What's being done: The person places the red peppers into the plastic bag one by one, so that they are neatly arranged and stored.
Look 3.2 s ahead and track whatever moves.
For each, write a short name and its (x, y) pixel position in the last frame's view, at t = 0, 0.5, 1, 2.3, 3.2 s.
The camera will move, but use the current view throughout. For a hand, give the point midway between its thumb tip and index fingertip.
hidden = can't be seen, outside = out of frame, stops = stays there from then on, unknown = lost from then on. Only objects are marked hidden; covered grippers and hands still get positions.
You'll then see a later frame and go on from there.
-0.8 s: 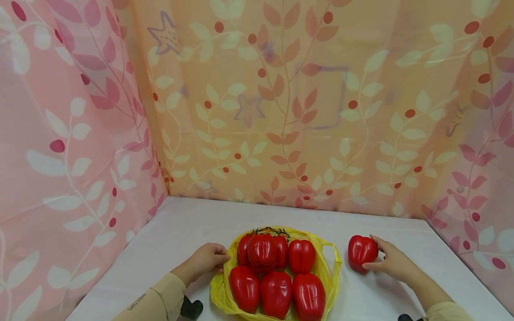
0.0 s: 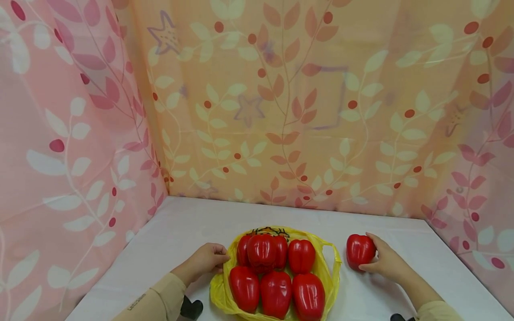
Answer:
red bell pepper: (361, 251) (359, 251) (361, 249) (324, 234) (297, 255)
right hand: (363, 253) (363, 252) (364, 250) (328, 235) (300, 253)

